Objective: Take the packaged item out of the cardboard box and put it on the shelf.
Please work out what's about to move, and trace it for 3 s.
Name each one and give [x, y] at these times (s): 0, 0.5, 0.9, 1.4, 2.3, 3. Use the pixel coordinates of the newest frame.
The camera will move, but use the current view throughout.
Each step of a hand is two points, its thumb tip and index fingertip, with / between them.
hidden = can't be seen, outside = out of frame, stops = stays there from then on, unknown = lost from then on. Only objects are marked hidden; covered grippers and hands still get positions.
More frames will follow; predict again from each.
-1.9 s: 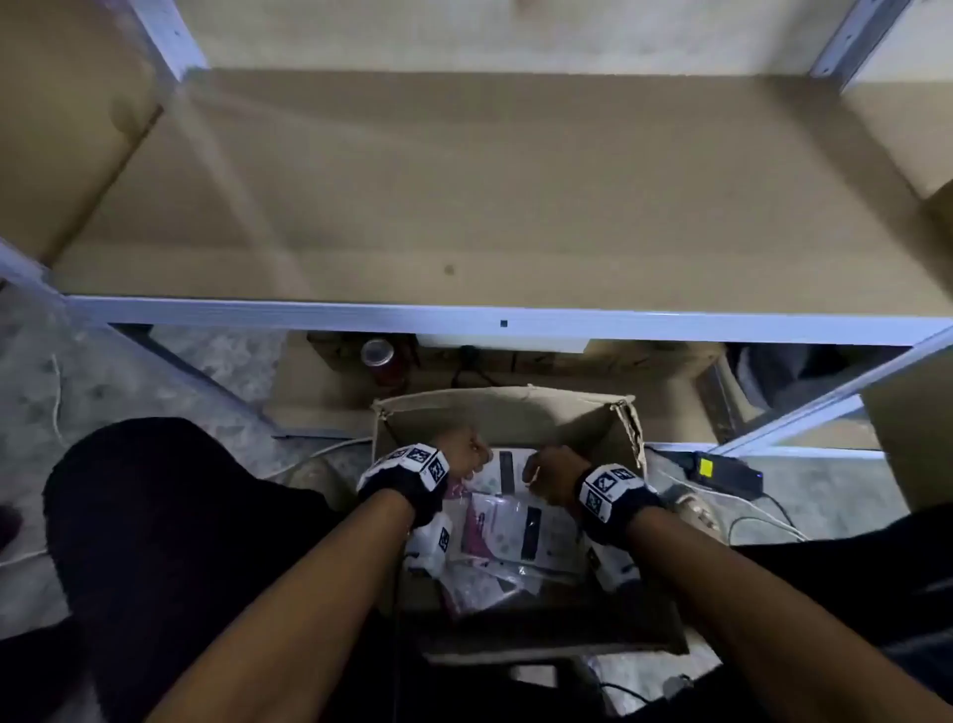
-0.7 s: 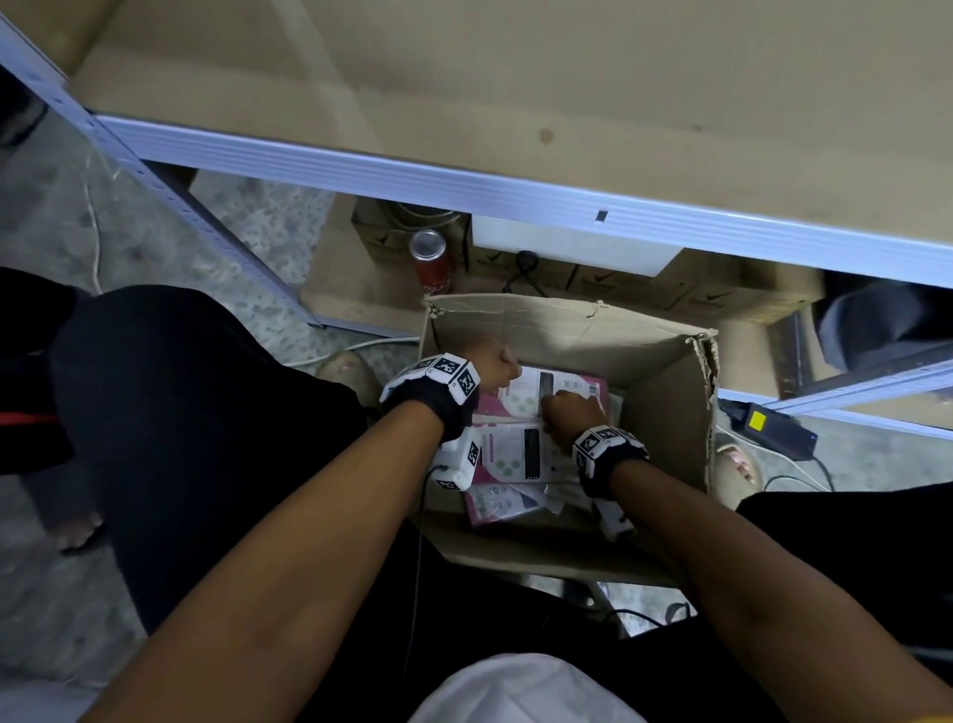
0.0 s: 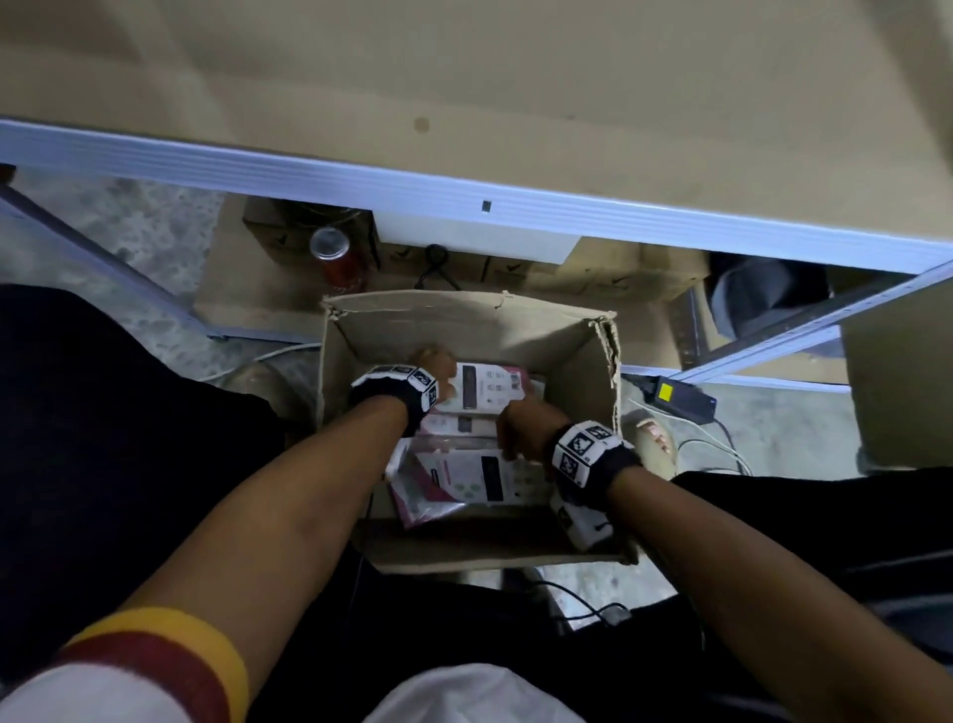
pink and white packet: [476, 388] [476, 405] [476, 419] [478, 426] [457, 362] outside
pink and white packet: [479, 479] [485, 485] [484, 488] [485, 489] [505, 419] [751, 56]
left hand: [453, 388]/[447, 373] [444, 420]/[444, 367] [454, 412]/[446, 389] [448, 412]/[449, 405] [465, 350]/[470, 351] outside
right hand: [515, 458]/[508, 452] [515, 459]/[512, 455] [519, 465]/[511, 462] [515, 466]/[509, 456] [540, 372]/[530, 369] outside

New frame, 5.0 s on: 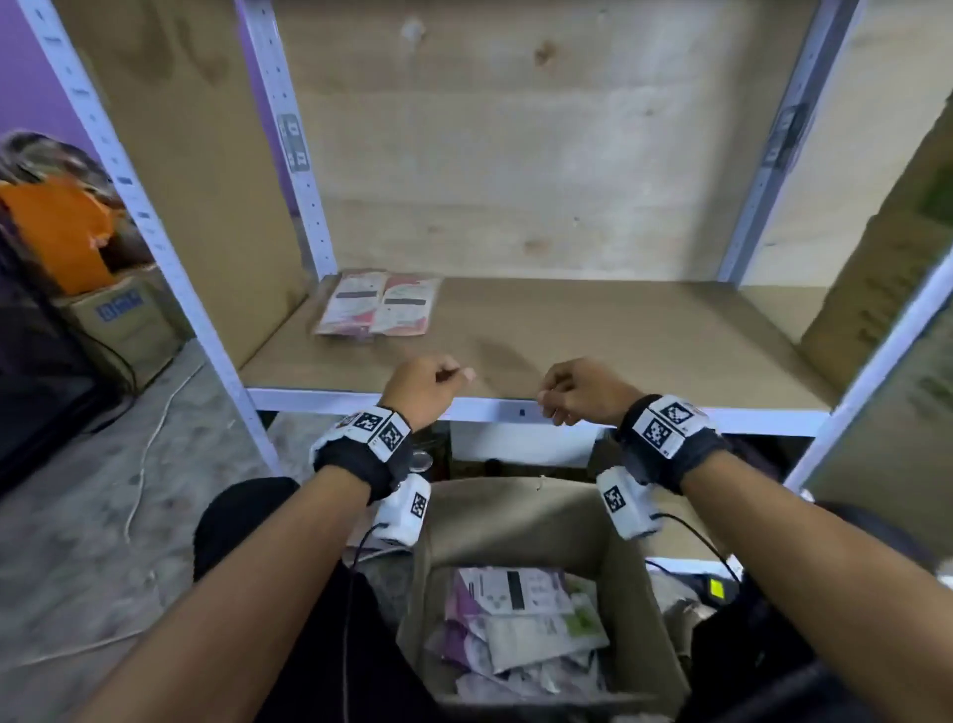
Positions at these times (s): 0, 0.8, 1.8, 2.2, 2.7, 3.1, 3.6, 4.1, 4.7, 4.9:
pink and white packet: hidden hidden hidden [519, 581] [521, 581] [537, 613] [540, 632] [513, 646] [544, 620] [550, 616]
purple and white packet: [511, 590] [511, 590] [517, 603] [536, 641] [536, 641] [539, 676] [544, 685] stops
left hand: [469, 373]/[461, 394] [503, 566]/[496, 577] [490, 571]/[477, 582] [493, 576]/[480, 580] [490, 581]/[479, 583] [522, 578]/[528, 569] [518, 604]/[520, 600] [490, 607]/[497, 614] [517, 609]/[518, 607] [513, 623]/[520, 624]
right hand: [542, 400]/[545, 405] [545, 561]/[547, 563] [536, 602]/[532, 573] [549, 599]/[545, 599] [554, 601]/[553, 604] [560, 646]/[556, 641] [568, 672]/[562, 657] stops

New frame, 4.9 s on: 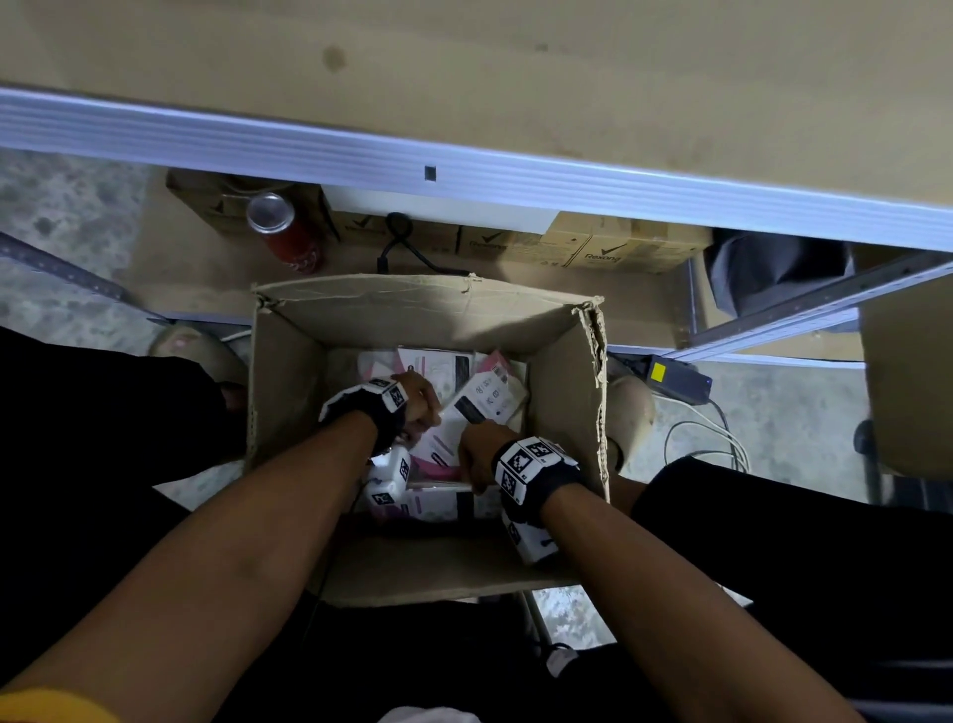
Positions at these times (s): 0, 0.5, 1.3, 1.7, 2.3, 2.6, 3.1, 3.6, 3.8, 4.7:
pink and white packet: [469, 411] [504, 399] [427, 408] [394, 379] outside outside outside outside outside outside
purple and white packet: [447, 502] [450, 493] [458, 472] [528, 431] [662, 61] outside outside outside outside outside
left hand: [425, 421]/[432, 424] [464, 423]/[463, 423] [396, 406]/[387, 386] [357, 330]/[353, 320] outside outside outside outside outside [378, 367]/[387, 404]
right hand: [480, 486]/[475, 461] [478, 482]/[474, 448] [505, 453]/[500, 429] [609, 410]/[591, 371] outside outside outside outside outside [517, 420]/[528, 433]

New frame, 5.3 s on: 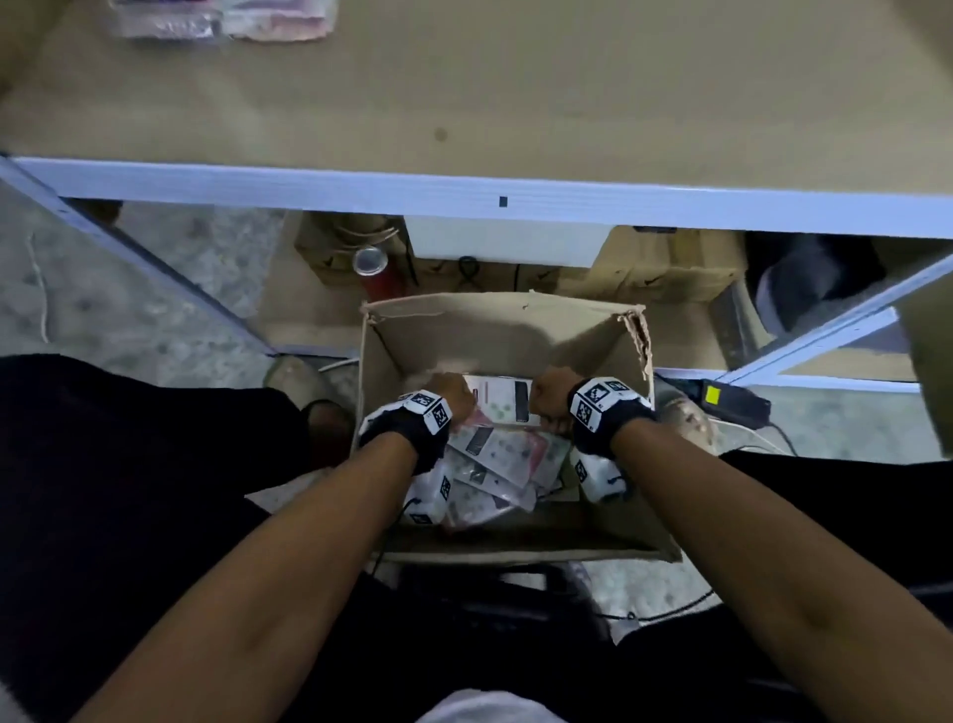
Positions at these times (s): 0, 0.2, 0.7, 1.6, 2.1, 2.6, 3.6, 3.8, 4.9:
teal and purple packet bunch: hidden hidden hidden hidden hidden [524, 443] [483, 479] [485, 477] [506, 433]
pink and white packet: [491, 446] [491, 446] [491, 446] [478, 442] [507, 423] [517, 366] [513, 386] [513, 386] [542, 363]
left hand: [470, 397]/[468, 409] [456, 416]/[454, 421] [456, 405]/[456, 413] [448, 406]/[447, 410] [465, 413]/[458, 417] [494, 409]/[506, 386] [456, 436]/[458, 441] [460, 434]/[462, 439] [463, 364]/[484, 384]
right hand: [535, 403]/[541, 405] [533, 391]/[538, 392] [518, 411]/[519, 396] [491, 434]/[505, 427] [513, 401]/[525, 395] [553, 370]/[554, 348] [559, 389]/[551, 377] [558, 389]/[550, 380] [570, 332]/[555, 321]

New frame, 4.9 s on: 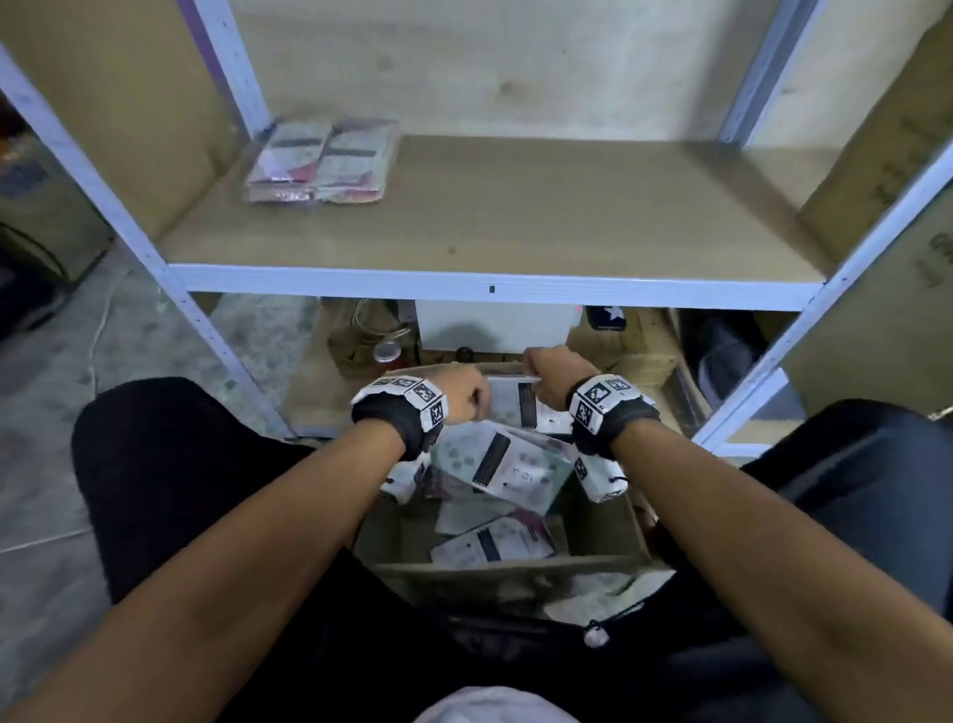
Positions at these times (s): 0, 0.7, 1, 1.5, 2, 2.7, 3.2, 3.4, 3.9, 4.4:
teal and purple packet bunch: [499, 462] [463, 207] [413, 89] [311, 106] [293, 138] [285, 143] [285, 143] [285, 143] hidden hidden
pink and white packet: [524, 404] [640, 225] [575, 154] [425, 125] [353, 149] [357, 154] [357, 154] [357, 154] hidden hidden
left hand: [464, 404]/[480, 421] [405, 128]/[418, 134] [342, 96]/[350, 99] [259, 114]/[253, 128] [276, 159]/[264, 164] [339, 157]/[342, 172] [453, 333]/[449, 351] [468, 389]/[469, 400] [470, 456]/[466, 464] [466, 464]/[467, 476]
right hand: [543, 380]/[532, 374] [629, 176]/[631, 153] [601, 151]/[604, 156] [446, 131]/[443, 131] [378, 155]/[376, 151] [459, 176]/[455, 178] [533, 348]/[532, 355] [529, 391]/[527, 398] [512, 468]/[513, 476] [506, 524]/[488, 502]

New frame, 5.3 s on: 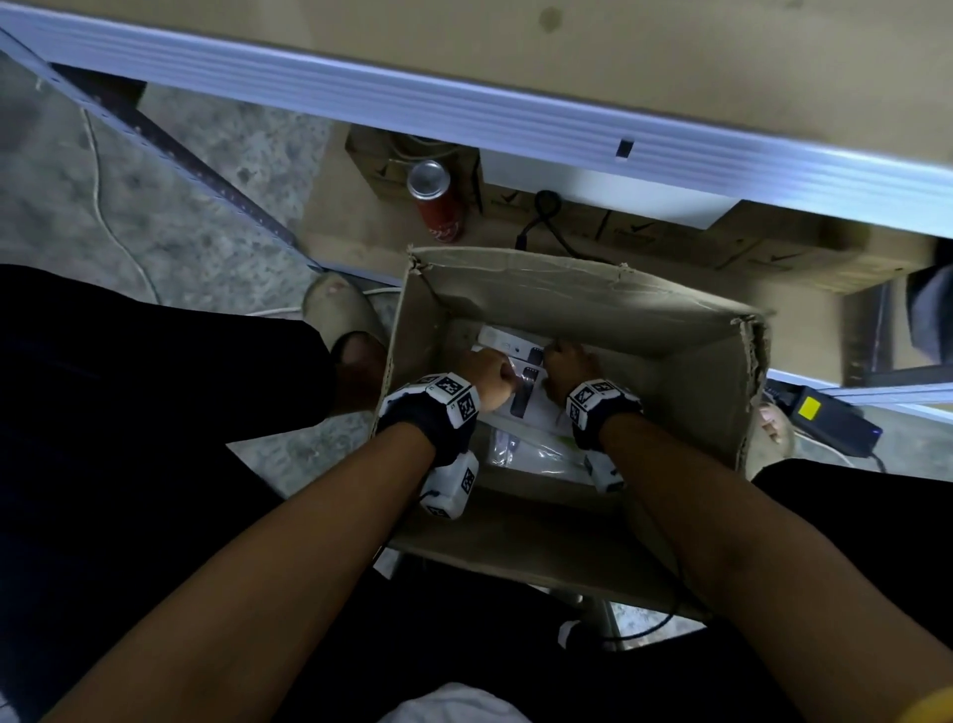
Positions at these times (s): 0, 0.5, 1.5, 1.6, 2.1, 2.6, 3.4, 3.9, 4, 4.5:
white packet with green label: [539, 424] [552, 431] [561, 457] [563, 458] [556, 465] [546, 468] [547, 416] [593, 259] [615, 168] outside
bunch of pink and white packets: [521, 373] [532, 372] [557, 354] [558, 354] [560, 359] [557, 380] [612, 375] outside outside outside
left hand: [509, 377]/[507, 382] [519, 398]/[514, 396] [525, 417]/[530, 413] [527, 422]/[531, 423] [525, 431]/[527, 425] [531, 442]/[526, 423] [493, 375]/[508, 391] [485, 54]/[514, 61] outside outside
right hand: [554, 379]/[550, 358] [564, 371]/[566, 347] [604, 368]/[599, 349] [606, 370]/[601, 352] [608, 375]/[603, 358] [605, 379]/[597, 364] [676, 359]/[639, 343] outside unknown

